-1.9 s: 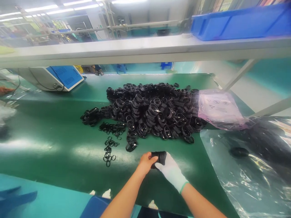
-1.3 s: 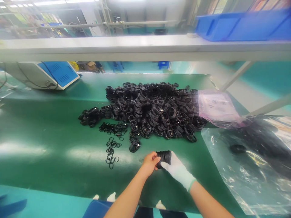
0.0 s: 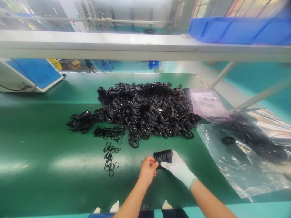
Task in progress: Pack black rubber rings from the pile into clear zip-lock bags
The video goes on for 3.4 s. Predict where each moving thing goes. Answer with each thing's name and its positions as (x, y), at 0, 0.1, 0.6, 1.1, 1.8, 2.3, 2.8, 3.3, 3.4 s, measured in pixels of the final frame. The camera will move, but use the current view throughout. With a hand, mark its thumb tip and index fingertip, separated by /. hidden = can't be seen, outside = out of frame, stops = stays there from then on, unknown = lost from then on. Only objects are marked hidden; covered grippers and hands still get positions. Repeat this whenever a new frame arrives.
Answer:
stack of black rubber rings: (163, 158) (163, 158) (162, 159) (162, 158) (160, 157) (160, 154) (213, 166) (278, 182) (276, 175)
clear zip-lock bag: (239, 162) (239, 162) (239, 162) (239, 162) (239, 162) (239, 162) (239, 162) (238, 142) (243, 142)
left hand: (158, 162)/(154, 163) (159, 163)/(155, 163) (157, 173)/(154, 153) (158, 171)/(156, 153) (155, 169)/(155, 154) (152, 167)/(154, 152) (187, 155)/(182, 148) (250, 160)/(250, 161) (252, 156)/(251, 158)

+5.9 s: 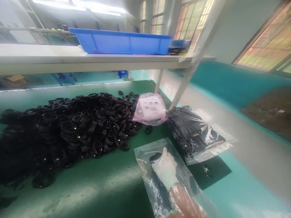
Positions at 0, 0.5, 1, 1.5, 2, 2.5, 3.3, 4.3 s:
stack of black rubber rings: hidden hidden (149, 147) (146, 144) (147, 144) (149, 141) (149, 141) (157, 138)
clear zip-lock bag: hidden hidden (161, 172) (160, 169) (161, 168) (163, 168) (167, 166) (163, 163)

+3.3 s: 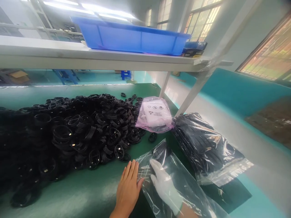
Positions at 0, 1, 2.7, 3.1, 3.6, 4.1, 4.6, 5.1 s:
stack of black rubber rings: (159, 152) (165, 149) (167, 156) stops
clear zip-lock bag: (175, 185) (170, 179) (178, 198) stops
stack of black rubber rings: hidden hidden hidden hidden (115, 194) (113, 203) (116, 201) (112, 200)
left hand: (142, 177)/(140, 162) (158, 151)/(156, 145) (107, 177)/(110, 172) (113, 163)/(116, 161) (110, 181)/(114, 180) (106, 182)/(112, 178) (97, 174)/(102, 173) outside/(103, 184)
right hand: (155, 174)/(151, 163) (161, 173)/(160, 157) unknown

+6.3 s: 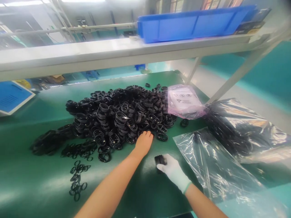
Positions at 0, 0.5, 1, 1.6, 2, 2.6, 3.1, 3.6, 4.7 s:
stack of black rubber rings: (161, 162) (160, 164) (159, 164) (159, 163) (159, 164) (155, 165) (154, 164) (155, 165) (152, 166)
left hand: (149, 140)/(153, 139) (153, 161)/(149, 166) (156, 160)/(153, 166) (143, 141)/(145, 141) (148, 154)/(145, 161) (147, 156)/(146, 163) (141, 149)/(144, 145) (140, 172)/(141, 160) (147, 182)/(146, 160)
right hand: (160, 166)/(161, 159) (161, 166)/(161, 160) (160, 165)/(160, 161) (157, 168)/(161, 160) (157, 168)/(161, 160) (153, 170)/(161, 160) (153, 170)/(161, 161) (152, 170)/(160, 161) (150, 171)/(164, 156)

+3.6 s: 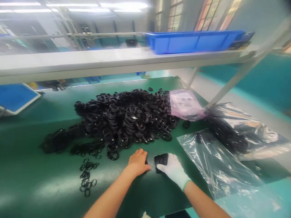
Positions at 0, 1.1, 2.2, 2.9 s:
stack of black rubber rings: (161, 162) (158, 163) (155, 157) outside
left hand: (147, 168)/(148, 157) (154, 177)/(153, 157) (149, 169)/(151, 154) (240, 212)/(240, 194)
right hand: (159, 165)/(165, 158) (157, 167)/(169, 153) (154, 165)/(166, 151) outside

